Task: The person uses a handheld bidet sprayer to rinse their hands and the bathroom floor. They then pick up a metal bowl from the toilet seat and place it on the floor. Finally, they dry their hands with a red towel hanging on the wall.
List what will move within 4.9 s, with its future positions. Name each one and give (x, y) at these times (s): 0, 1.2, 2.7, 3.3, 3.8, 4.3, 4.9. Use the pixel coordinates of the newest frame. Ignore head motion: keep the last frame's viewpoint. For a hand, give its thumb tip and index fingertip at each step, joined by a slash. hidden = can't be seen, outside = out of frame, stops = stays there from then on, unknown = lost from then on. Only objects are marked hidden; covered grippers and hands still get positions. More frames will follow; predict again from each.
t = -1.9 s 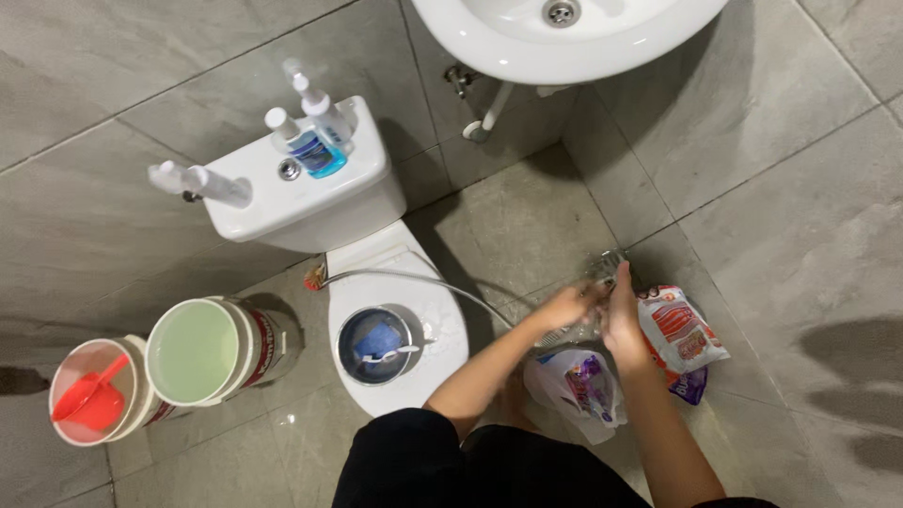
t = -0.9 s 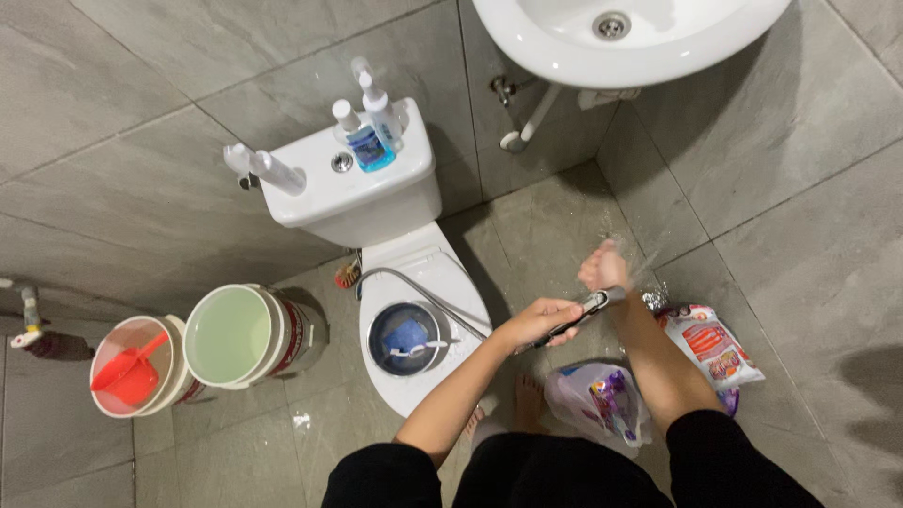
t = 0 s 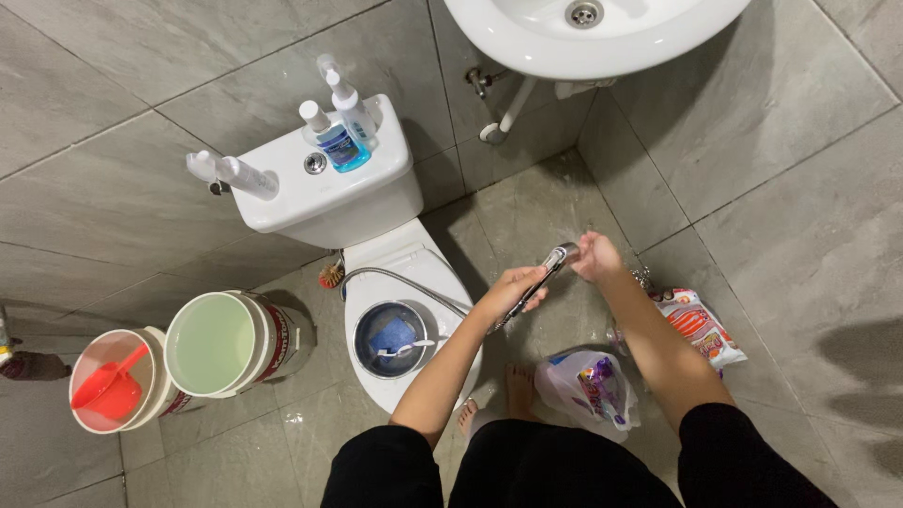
chrome handheld bidet sprayer: (552, 264) (596, 269) (711, 171) (713, 83) (714, 83) (735, 76) (732, 39)
left hand: (541, 268)/(551, 279) (539, 298)/(526, 270) (519, 283)/(515, 267) (497, 269)/(494, 255) (503, 270)/(499, 255) (501, 269)/(498, 256) (495, 267)/(493, 255)
right hand: (582, 230)/(581, 228) (594, 256)/(594, 256) (693, 166)/(695, 162) (691, 87)/(698, 100) (690, 86)/(699, 101) (710, 78)/(711, 87) (711, 51)/(709, 54)

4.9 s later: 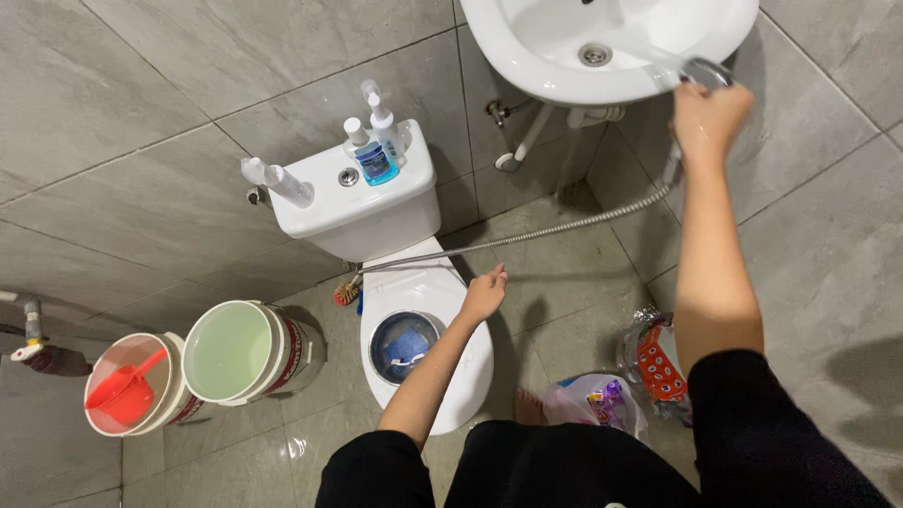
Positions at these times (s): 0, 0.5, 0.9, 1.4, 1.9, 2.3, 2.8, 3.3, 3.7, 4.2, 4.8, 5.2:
chrome handheld bidet sprayer: (701, 82) (697, 91) (666, 60) (665, 55) (651, 65) (627, 36) (732, 155) (708, 209) (667, 202) (680, 175) (619, 202) (627, 195)
left hand: (502, 276)/(500, 267) (497, 272)/(495, 261) (497, 265)/(494, 256) (498, 259)/(497, 250) (496, 257)/(496, 252) (485, 266)/(483, 258) (495, 259)/(493, 251) (504, 268)/(503, 260) (508, 266)/(506, 261) (499, 266)/(497, 258) (515, 254)/(514, 247) (515, 240)/(514, 241)
right hand: (685, 91)/(684, 93) (681, 94)/(681, 103) (655, 62)/(659, 74) (646, 63)/(649, 75) (640, 76)/(644, 80) (616, 52)/(625, 53) (728, 143)/(721, 151) (696, 197)/(695, 202) (661, 187)/(663, 194) (675, 170)/(676, 174) (611, 201)/(614, 208) (618, 188)/(619, 192)

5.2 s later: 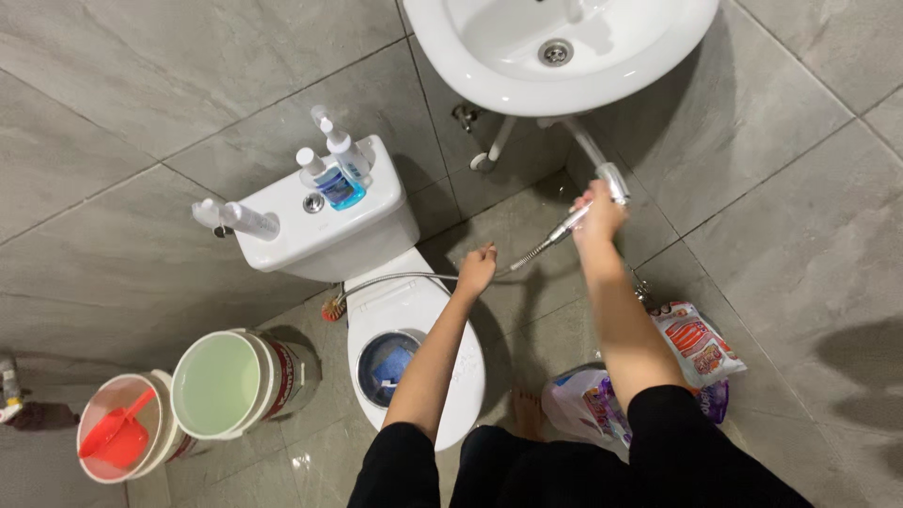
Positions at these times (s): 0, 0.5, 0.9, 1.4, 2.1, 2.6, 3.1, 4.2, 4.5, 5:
chrome handheld bidet sprayer: (602, 190) (701, 146) (615, 147) (704, 78) (616, 119) (618, 175) (594, 213) (196, 222) (198, 208) (189, 228)
left hand: (492, 246)/(492, 245) (485, 247)/(484, 244) (491, 245)/(489, 239) (492, 234)/(492, 225) (494, 227)/(494, 218) (490, 232)/(490, 223) (459, 260)/(459, 252) (237, 436)/(257, 431) (258, 447)/(267, 442) (260, 432)/(275, 426)
right hand: (593, 183)/(594, 188) (698, 133)/(700, 143) (603, 148)/(601, 149) (692, 84)/(689, 91) (605, 129)/(605, 135) (613, 174)/(618, 179) (582, 208)/(588, 203) (212, 227)/(212, 213) (219, 209)/(206, 199) (211, 225)/(205, 215)

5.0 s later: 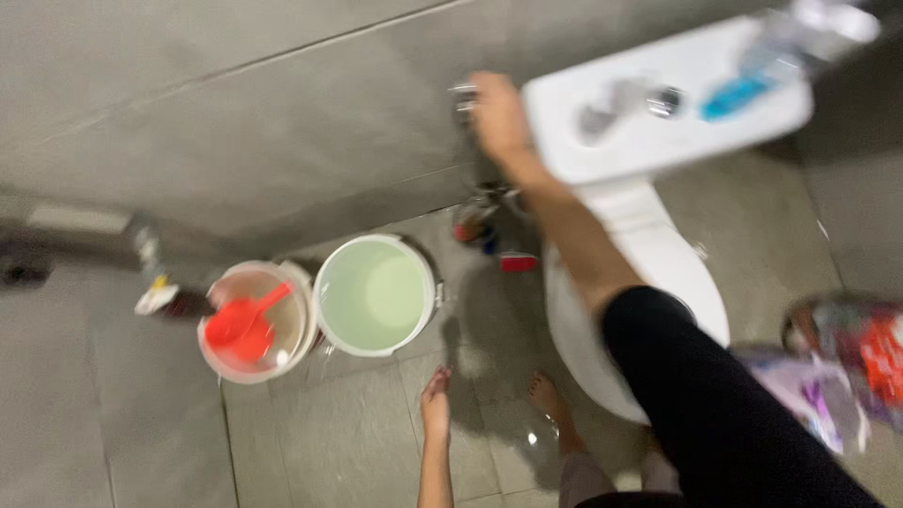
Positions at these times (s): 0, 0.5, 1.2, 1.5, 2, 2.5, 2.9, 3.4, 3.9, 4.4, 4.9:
clear tub with orange and white detergent bag: (868, 353) (868, 353) (868, 353) (868, 353) (868, 353) (868, 353) (868, 353) (868, 353) (836, 330) (800, 317) (795, 229)
left hand: (439, 368)/(444, 362) (452, 352)/(452, 344) (727, 371)/(721, 359) (815, 408)/(808, 396) (848, 415)/(833, 405) outside/(895, 394) outside (768, 334)/(767, 336) (743, 311)/(734, 312) (713, 293)/(708, 293) (668, 294)/(663, 292)
right hand: (478, 102)/(473, 85) (469, 290)/(462, 257) (841, 399)/(842, 380) outside outside outside outside (872, 398)/(859, 401) (795, 344)/(789, 348) (764, 336)/(762, 341) (768, 245)/(763, 246)

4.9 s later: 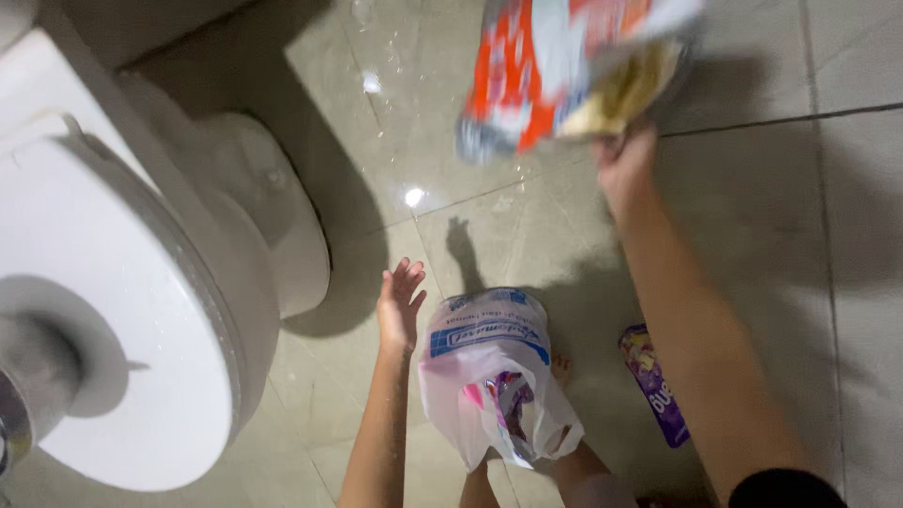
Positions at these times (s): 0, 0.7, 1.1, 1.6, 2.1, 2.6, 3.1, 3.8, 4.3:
clear tub with orange and white detergent bag: (578, 68) outside (613, 43) (673, 176) stops
white plastic bag of packets: (494, 378) (494, 378) (494, 378) (500, 347) (518, 402) (660, 333) (704, 290) stops
left hand: (385, 274)/(407, 260) (353, 335)/(372, 317) (346, 352)/(362, 334) (451, 362)/(448, 364) (469, 386)/(471, 383) (562, 280)/(561, 261) (492, 367)/(491, 356) outside outside
right hand: (634, 108)/(624, 114) (595, 27)/(590, 34) (700, 21)/(695, 28) (544, 365)/(555, 360) (587, 375)/(584, 373) (696, 323)/(687, 326) (663, 384)/(652, 378) outside outside

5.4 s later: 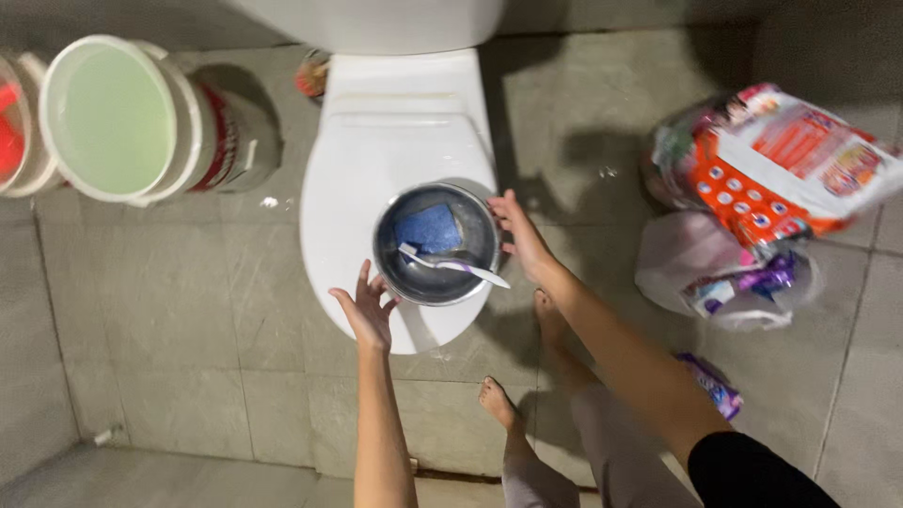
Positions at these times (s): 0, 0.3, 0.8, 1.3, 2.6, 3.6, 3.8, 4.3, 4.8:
metal bowl with sponge and toothbrush: (437, 244) (593, 240) (614, 242) (604, 229) (632, 291) stops
left hand: (331, 291)/(372, 262) (482, 256)/(494, 233) (561, 226)/(551, 217) (547, 213)/(558, 218) outside unknown
right hand: (510, 195)/(487, 203) (689, 216)/(633, 218) (675, 249)/(642, 243) (663, 233)/(641, 230) outside unknown

